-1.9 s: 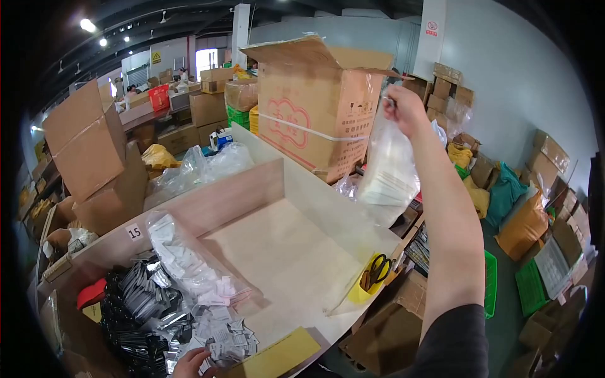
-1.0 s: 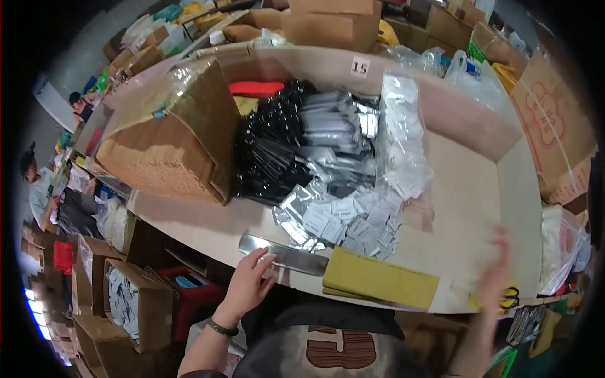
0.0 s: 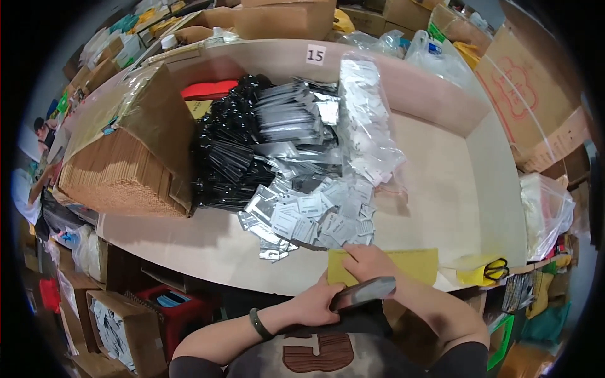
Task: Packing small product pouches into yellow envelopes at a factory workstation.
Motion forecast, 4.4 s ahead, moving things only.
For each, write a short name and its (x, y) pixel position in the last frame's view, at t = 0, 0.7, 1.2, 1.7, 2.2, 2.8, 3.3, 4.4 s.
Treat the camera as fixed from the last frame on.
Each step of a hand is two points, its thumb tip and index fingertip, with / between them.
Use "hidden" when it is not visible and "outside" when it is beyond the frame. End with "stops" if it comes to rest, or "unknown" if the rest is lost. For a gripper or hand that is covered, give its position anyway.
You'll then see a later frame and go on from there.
metal scoop tray: (363, 294) (307, 271) (297, 270) (279, 269) stops
yellow envelope: (388, 266) (395, 266) (370, 268) stops
black plastic spoon: hidden hidden hidden hidden (232, 193) (213, 215) (264, 259) (271, 267)
bunch of small white and foil packets: hidden hidden (373, 177) (287, 231) (251, 220) (272, 181) (279, 268) (284, 257)
left hand: (335, 314)/(343, 294) (286, 292)/(286, 265) (291, 268)/(288, 241) (231, 222)/(231, 207) (226, 214)/(229, 202) (225, 232)/(223, 223) (262, 266)/(266, 251) (131, 148)/(128, 148)
right hand: (348, 287)/(348, 266) (330, 271)/(339, 272) (373, 184)/(378, 181) (299, 238)/(299, 236) (266, 231)/(261, 227) (291, 195)/(290, 186) (306, 281)/(295, 269) (320, 286)/(303, 272)

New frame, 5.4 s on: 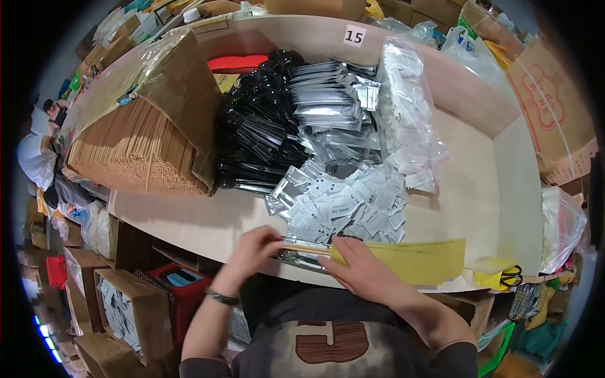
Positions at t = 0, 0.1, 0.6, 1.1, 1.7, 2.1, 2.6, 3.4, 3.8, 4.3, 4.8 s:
metal scoop tray: (307, 259) (307, 259) (315, 258) (394, 298) (311, 252) (296, 250) (300, 259) (292, 263) stops
yellow envelope: (402, 261) (402, 261) (408, 262) (477, 193) stops
yellow envelope: hidden hidden hidden (418, 263) (420, 262) (430, 252) (401, 257) (383, 269) stops
black plastic spoon: hidden hidden hidden hidden hidden hidden hidden hidden (255, 196) (258, 191) (194, 219)
bunch of small white and foil packets: hidden hidden hidden hidden hidden hidden hidden (407, 194) (351, 206) (370, 182) (324, 104)
left hand: (275, 248)/(271, 241) (290, 245)/(281, 237) (321, 266)/(316, 232) (352, 309)/(367, 278) (279, 274)/(282, 246) (272, 266)/(278, 245) (288, 266)/(299, 245) (244, 211)/(248, 196) (250, 202)/(249, 193) (255, 198)/(253, 193) (189, 214)/(188, 210)
right hand: (337, 278)/(324, 261) (335, 277)/(326, 258) (348, 275)/(336, 260) (378, 276)/(374, 251) (351, 259)/(357, 259) (334, 255)/(338, 253) (314, 263)/(318, 258) (405, 209)/(406, 206) (353, 222)/(351, 214) (371, 173)/(371, 164) (324, 94)/(328, 91)

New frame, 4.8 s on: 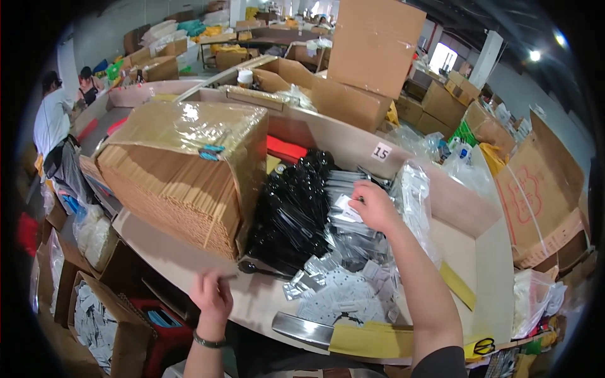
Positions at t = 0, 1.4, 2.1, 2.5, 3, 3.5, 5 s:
yellow envelope: (378, 342) (378, 342) (378, 342) (378, 342) (378, 342) (378, 342) (393, 337)
black plastic spoon: (223, 277) (300, 265) (301, 265) (260, 273) (302, 337) (303, 326) hidden
bunch of small white and foil packets: (348, 208) (325, 277) (327, 242) (314, 245) (309, 330) (314, 321) hidden
left hand: (222, 272)/(224, 268) (303, 273)/(296, 266) (297, 273)/(292, 265) (255, 284)/(256, 280) (290, 330)/(293, 326) (221, 191)/(217, 188) (316, 326)/(312, 316)
right hand: (352, 202)/(355, 200) (329, 280)/(333, 277) (328, 249)/(329, 245) (326, 262)/(327, 256) (332, 341)/(332, 326) (325, 346)/(321, 333) (334, 347)/(337, 330)

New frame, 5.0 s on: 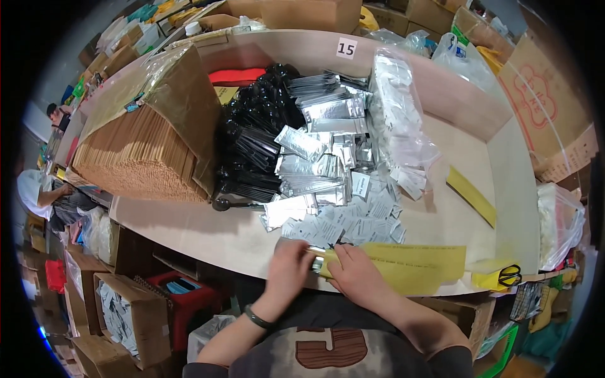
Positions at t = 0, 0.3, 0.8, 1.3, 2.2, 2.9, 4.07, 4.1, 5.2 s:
metal scoop tray: (316, 266) (312, 267) (390, 299) (333, 261) (299, 264) (293, 261) stops
yellow envelope: (402, 264) (403, 262) (466, 202) stops
yellow envelope: hidden hidden (411, 265) (416, 259) (388, 262) stops
black plastic spoon: hidden hidden hidden hidden (238, 206) (247, 213) (309, 258) (306, 259) (296, 258)
bunch of small white and foil packets: hidden hidden hidden hidden (405, 188) (362, 173) (321, 251) (319, 252) (317, 255)
left hand: (309, 258)/(303, 247) (312, 275)/(309, 245) (347, 315)/(359, 290) (301, 283)/(301, 257) (259, 258)/(255, 244) (242, 219)/(242, 209) (314, 259)/(310, 249) (310, 260)/(309, 249) (235, 258)/(237, 257)
right hand: (333, 281)/(332, 260) (337, 277)/(333, 268) (372, 289)/(375, 260) (356, 264)/(365, 268) (408, 203)/(409, 199) (364, 179)/(365, 172) (334, 276)/(326, 255) (332, 276)/(322, 256) (339, 282)/(322, 268)

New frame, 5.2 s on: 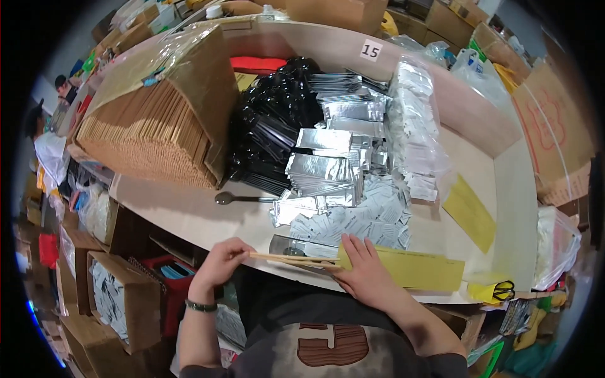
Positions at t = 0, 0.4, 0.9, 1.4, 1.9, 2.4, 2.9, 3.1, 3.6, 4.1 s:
metal scoop tray: (304, 255) (304, 255) (313, 266) (396, 304) (330, 252) (317, 262) (305, 259) (297, 266) stops
yellow envelope: (399, 269) (391, 270) (408, 268) (472, 233) stops
yellow envelope: hidden hidden hidden (423, 286) (423, 280) (423, 274) (394, 272) stops
black plastic spoon: (238, 198) (238, 198) (238, 198) (238, 198) (238, 198) (238, 198) (238, 198) (238, 198) (256, 203) (299, 257)
pair of wooden chopsticks: (295, 260) (300, 244) hidden hidden hidden hidden hidden hidden hidden hidden
bunch of small white and foil packets: hidden hidden hidden hidden hidden hidden (415, 197) (359, 209) (282, 217) (277, 224)
left hand: (238, 248)/(240, 247) (288, 243)/(276, 235) (305, 272)/(307, 248) (358, 308)/(364, 292) (320, 264)/(314, 247) (304, 275)/(313, 248) (275, 263)/(268, 239) (240, 249)/(237, 235) (255, 209)/(254, 201) (299, 266)/(298, 255)
right hand: (340, 281)/(326, 266) (331, 279)/(332, 259) (341, 278)/(336, 263) (372, 268)/(373, 255) (366, 261)/(375, 257) (334, 261)/(341, 260) (421, 209)/(421, 206) (371, 216)/(370, 213) (290, 229)/(292, 229) (287, 231)/(284, 228)

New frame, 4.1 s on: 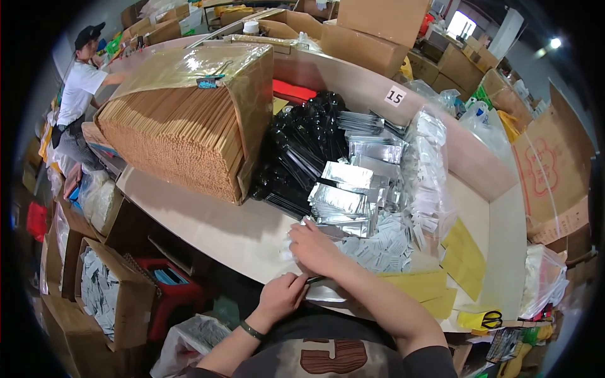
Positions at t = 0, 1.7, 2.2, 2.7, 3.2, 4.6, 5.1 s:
pair of wooden chopsticks: hidden hidden hidden (259, 254) (323, 270) (326, 274) (318, 273)
bunch of small white and foil packets: (291, 248) (324, 275) (324, 275) (324, 275) hidden hidden hidden
left hand: (306, 289)/(307, 279) (303, 234)/(305, 228) (238, 129)/(232, 131) (231, 257)/(235, 257) (317, 265)/(306, 251) (316, 268)/(316, 251) (307, 270)/(309, 257)
right hand: (299, 255)/(295, 252) (347, 298)/(343, 282) (346, 299)/(343, 283) (348, 309)/(342, 295) (343, 305)/(340, 282) (339, 302)/(339, 271) (330, 301)/(329, 271)

